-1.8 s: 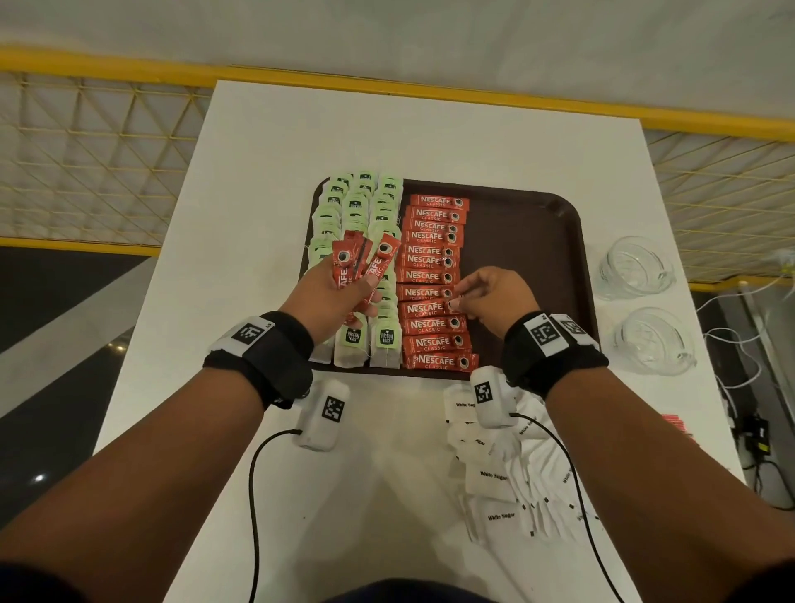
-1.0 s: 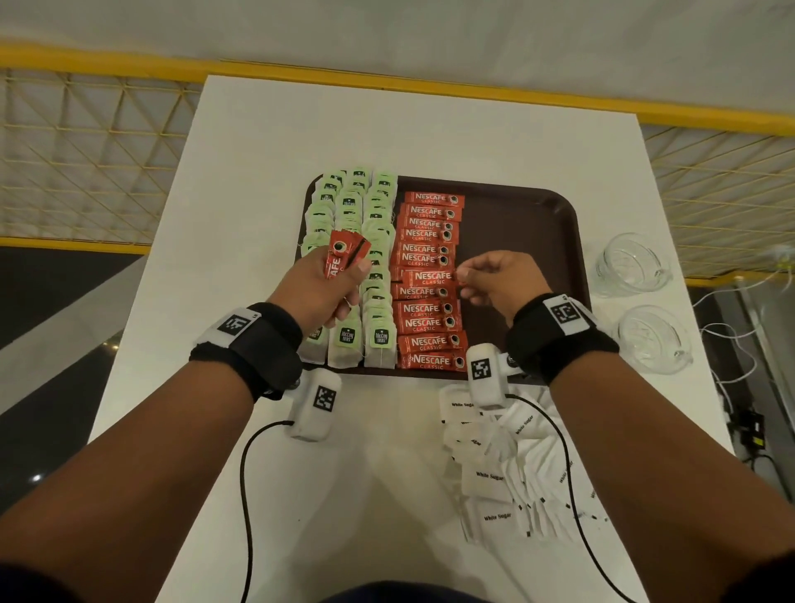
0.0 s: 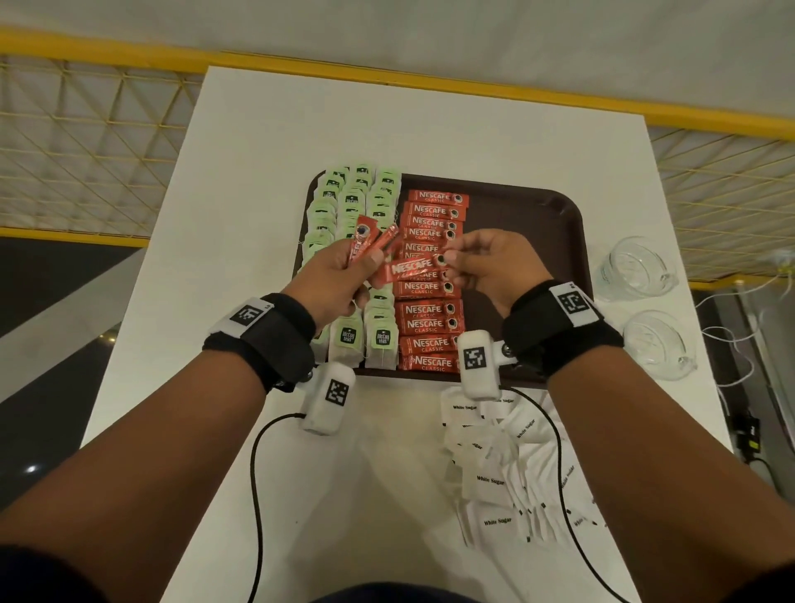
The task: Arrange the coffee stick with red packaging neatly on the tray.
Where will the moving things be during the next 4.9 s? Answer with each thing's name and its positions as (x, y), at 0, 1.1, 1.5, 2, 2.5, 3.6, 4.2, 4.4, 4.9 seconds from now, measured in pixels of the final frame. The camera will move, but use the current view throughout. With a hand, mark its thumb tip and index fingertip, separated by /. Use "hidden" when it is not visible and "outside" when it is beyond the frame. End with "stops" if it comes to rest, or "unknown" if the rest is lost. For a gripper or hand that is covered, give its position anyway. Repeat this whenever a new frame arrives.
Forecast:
bunch of red coffee sticks: (370, 242) (373, 267) (339, 230) (361, 238) (378, 258) hidden hidden hidden hidden
red Nescafe coffee stick: (414, 265) (414, 258) (431, 244) (430, 246) hidden (430, 245) stops
red Nescafe coffee stick: hidden hidden hidden hidden (402, 251) (431, 230) stops
red Nescafe coffee stick: hidden hidden hidden hidden hidden (375, 237) (439, 215) (434, 228) (433, 225)
left hand: (381, 248)/(380, 262) (398, 281)/(398, 274) (355, 232)/(357, 248) (357, 232)/(363, 244) (406, 262)/(394, 262) (371, 241)/(367, 245) (375, 228)/(373, 226) (367, 232)/(365, 234) (414, 274)/(410, 283)
right hand: (448, 258)/(447, 252) (430, 263)/(430, 261) (467, 245)/(462, 238) (459, 246)/(454, 241) (419, 249)/(414, 261) (453, 224)/(453, 223) (471, 223)/(466, 226) (465, 227)/(463, 241) (490, 272)/(488, 277)

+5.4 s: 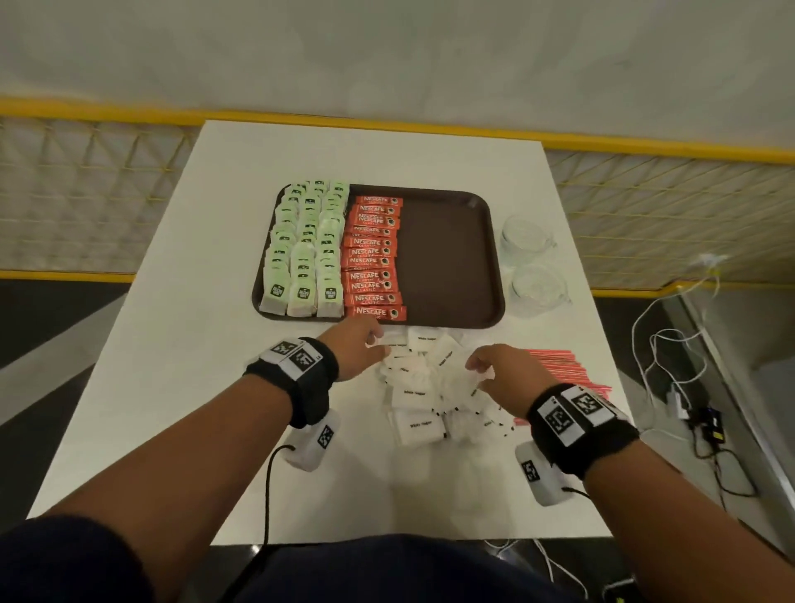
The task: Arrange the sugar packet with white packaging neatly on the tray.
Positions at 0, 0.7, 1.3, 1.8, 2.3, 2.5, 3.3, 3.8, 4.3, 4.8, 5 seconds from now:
bunch of white sugar packets: hidden hidden (416, 380) (417, 378) (407, 375) (396, 367) (350, 293) (358, 220) (368, 186) (356, 196) (363, 198)
small handful of white sugar packets: hidden hidden (453, 392) (449, 396) (462, 389) (472, 382) (368, 295) hidden hidden hidden hidden
white sugar packet: hidden hidden hidden hidden hidden hidden hidden (377, 217) (405, 182) (416, 199) (416, 200)
left hand: (389, 346)/(382, 336) (401, 365)/(400, 365) (428, 384)/(404, 385) (421, 386)/(390, 365) (407, 390)/(393, 384) (392, 380)/(386, 369) (351, 270)/(366, 272) (360, 212)/(364, 201) (368, 174)/(368, 171) (354, 186)/(355, 183) (360, 188)/(361, 185)
right hand: (486, 383)/(470, 367) (464, 412)/(463, 370) (443, 414)/(459, 377) (443, 413)/(458, 384) (453, 405)/(465, 386) (457, 393)/(473, 374) (352, 309)/(366, 287) (384, 229)/(395, 228) (416, 190)/(416, 191) (428, 201)/(430, 202) (426, 195)/(434, 200)

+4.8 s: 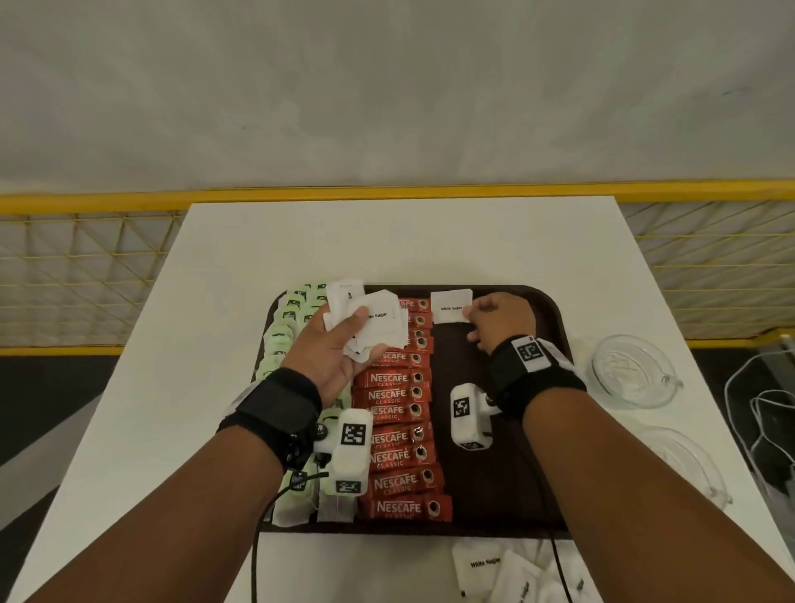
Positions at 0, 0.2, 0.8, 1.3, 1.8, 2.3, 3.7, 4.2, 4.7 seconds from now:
bunch of white sugar packets: (369, 320) (378, 321) (398, 313) (392, 310) (398, 313) (385, 307) (411, 324) (395, 327) (388, 330)
white sugar packet: hidden hidden (440, 301) (481, 303) (479, 305) (479, 297) stops
left hand: (365, 310)/(366, 299) (373, 312)/(375, 300) (400, 313)/(397, 296) (394, 309)/(389, 290) (399, 315)/(395, 296) (389, 303)/(385, 287) (422, 325)/(414, 304) (397, 312)/(399, 305) (386, 324)/(387, 310)
right hand: (468, 305)/(470, 305) (465, 298)/(477, 303) (437, 308)/(434, 308) (492, 303)/(491, 305) (488, 288)/(501, 297) (466, 315)/(469, 313) (481, 299)/(489, 308) (461, 331)/(468, 332) (463, 331)/(475, 337)

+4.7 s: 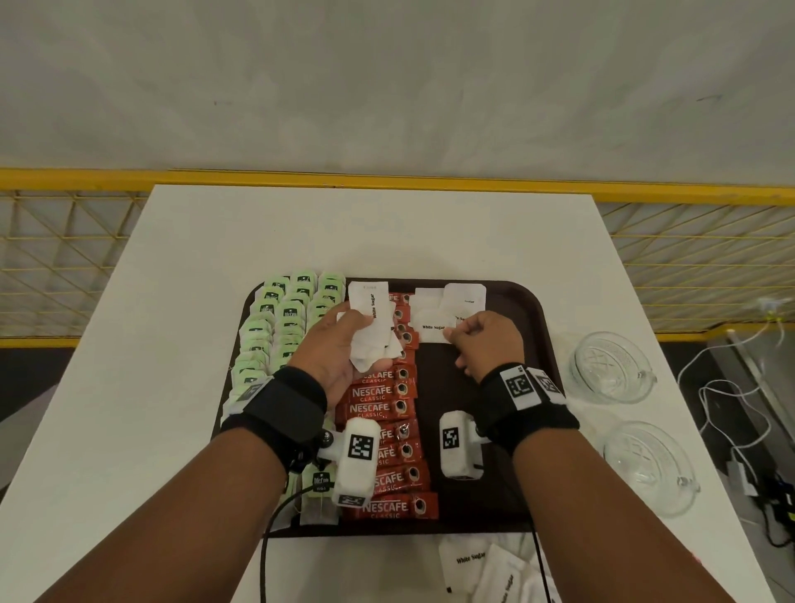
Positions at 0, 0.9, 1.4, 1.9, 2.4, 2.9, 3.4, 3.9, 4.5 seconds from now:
bunch of white sugar packets: (373, 324) (386, 337) (391, 343) (385, 349) (377, 350) (400, 354) (404, 357) (405, 365) (386, 366)
white sugar packet: hidden hidden hidden hidden hidden (447, 341) (469, 341) stops
left hand: (371, 319)/(372, 304) (392, 326)/(382, 311) (399, 334)/(387, 316) (401, 345)/(395, 326) (385, 357)/(377, 328) (407, 360)/(409, 334) (411, 363)/(401, 335) (407, 371)/(409, 351) (386, 356)/(381, 341)
right hand: (448, 325)/(460, 332) (475, 337)/(481, 334) (473, 323)/(493, 335) (467, 339)/(466, 337) (454, 334)/(466, 345) (459, 344)/(460, 344) (480, 336)/(495, 341) (465, 355)/(466, 355) (456, 347)/(472, 365)

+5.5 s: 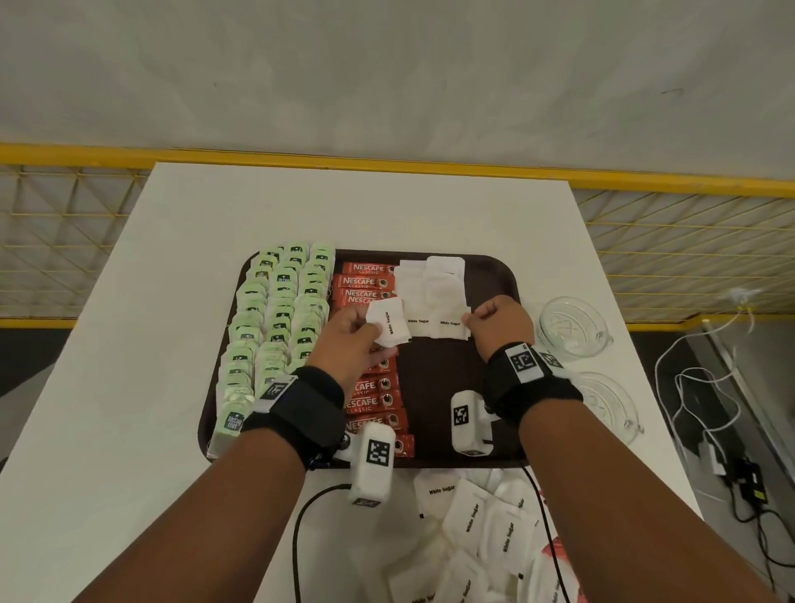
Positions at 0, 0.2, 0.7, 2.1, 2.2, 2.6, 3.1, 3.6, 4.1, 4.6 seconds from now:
white sugar packet: hidden (400, 321) (425, 333) (416, 330) stops
left hand: (379, 328)/(382, 317) (390, 327)/(388, 315) (381, 314)/(385, 308) outside/(402, 574) outside/(408, 568) outside/(408, 562) outside/(400, 579) outside/(391, 602) outside outside
right hand: (466, 311)/(476, 315) (422, 309)/(430, 312) (438, 328)/(441, 327) outside outside outside/(488, 582) outside/(494, 584) outside/(503, 602) outside outside

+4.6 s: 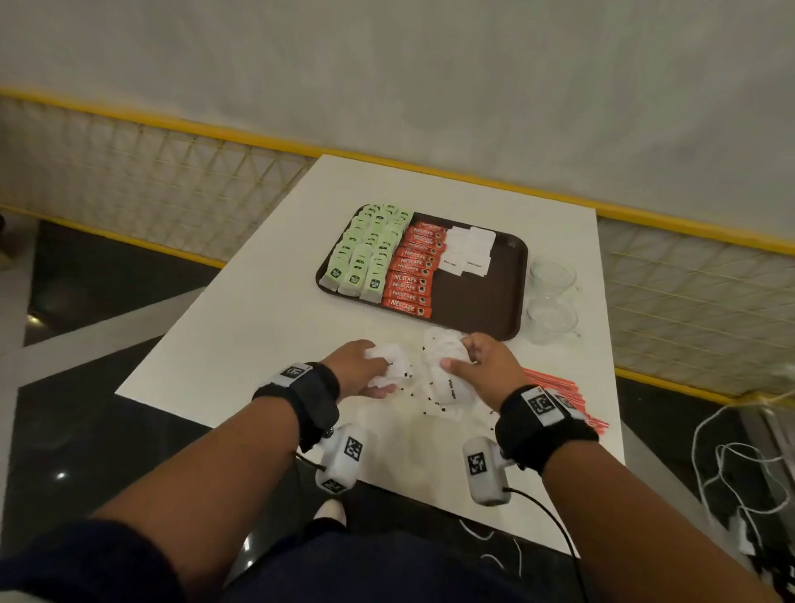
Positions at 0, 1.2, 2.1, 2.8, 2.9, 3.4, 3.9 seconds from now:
bunch of white sugar packets: (389, 364) (404, 247) (406, 236) (414, 239) stops
small handful of white sugar packets: (447, 364) (418, 262) hidden hidden hidden hidden hidden
white sugar packet: hidden hidden (432, 248) (468, 268) (468, 266) (468, 257) (468, 248)
white sugar packet: hidden hidden hidden (423, 242) (425, 243) (442, 252) (451, 267)
left hand: (387, 367)/(391, 363) (407, 251)/(419, 237) (410, 233)/(409, 227) (414, 235)/(413, 230) (415, 238)/(415, 232) (420, 241)/(415, 235) (412, 241)/(414, 236)
right hand: (440, 360)/(457, 357) (396, 239)/(427, 221) (438, 254)/(446, 258) (476, 269)/(485, 274) (479, 263)/(490, 269) (446, 257)/(452, 258) (460, 269)/(469, 272)

